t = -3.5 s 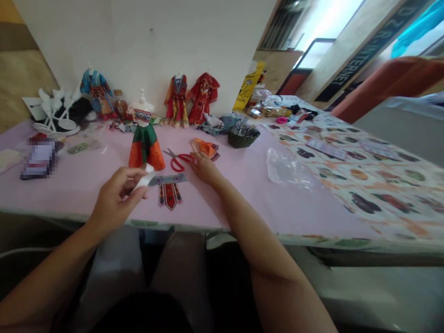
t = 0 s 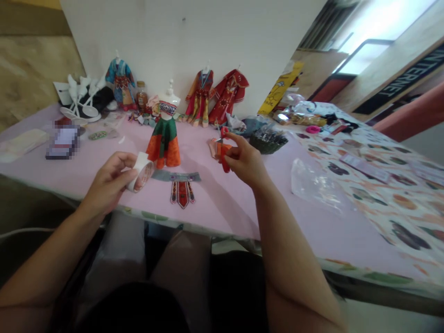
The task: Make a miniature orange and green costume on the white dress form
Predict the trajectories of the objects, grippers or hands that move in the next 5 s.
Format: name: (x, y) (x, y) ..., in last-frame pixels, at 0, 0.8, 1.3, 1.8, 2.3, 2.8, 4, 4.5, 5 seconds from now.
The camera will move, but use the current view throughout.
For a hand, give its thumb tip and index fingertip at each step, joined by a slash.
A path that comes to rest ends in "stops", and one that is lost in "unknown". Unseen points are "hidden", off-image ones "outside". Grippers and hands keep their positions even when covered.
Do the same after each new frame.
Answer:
white tape roll: (141, 175) (143, 171) (143, 177) (144, 179) (152, 174) (169, 166) (163, 172) (155, 173) (94, 154)
red-handled scissors: (224, 150) (169, 189) (173, 191) (176, 191) (188, 188) (213, 184) (202, 183) (187, 186) (236, 168)
small white piece of tape: hidden hidden hidden hidden hidden (179, 149) (171, 159) (154, 153) hidden
left hand: (141, 171)/(135, 164) (143, 169)/(138, 158) (145, 174)/(143, 164) (148, 177)/(147, 165) (156, 174)/(157, 161) (174, 169)/(174, 153) (168, 173)/(171, 158) (153, 155)/(148, 156) (96, 142)/(92, 139)
right hand: (215, 156)/(218, 140) (175, 185)/(157, 168) (173, 189)/(157, 174) (170, 191)/(158, 176) (181, 189)/(167, 173) (200, 186)/(184, 167) (195, 185)/(180, 168) (189, 184)/(170, 170) (234, 170)/(227, 165)

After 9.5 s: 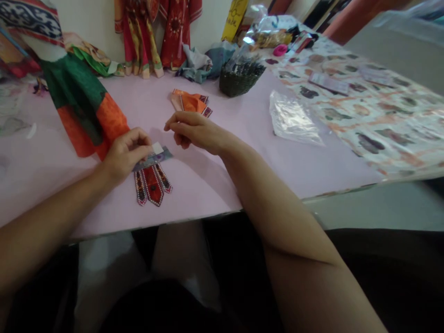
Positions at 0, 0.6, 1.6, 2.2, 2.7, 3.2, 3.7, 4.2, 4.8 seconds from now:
small white piece of tape: (157, 148) (160, 151) (168, 150) (167, 149) (165, 148) (165, 150) (165, 150) (164, 152) (164, 148)
left hand: (153, 149)/(146, 147) (158, 151)/(151, 149) (167, 150)/(159, 149) (166, 146)/(154, 150) (163, 146)/(152, 149) (160, 147)/(156, 149) (158, 148)/(156, 150) (161, 148)/(156, 149) (158, 143)/(154, 146)
right hand: (167, 131)/(166, 136) (173, 142)/(174, 148) (174, 140)/(180, 143) (173, 139)/(179, 144) (173, 140)/(178, 144) (173, 140)/(178, 145) (172, 143)/(173, 147) (170, 146)/(167, 150) (176, 141)/(176, 145)

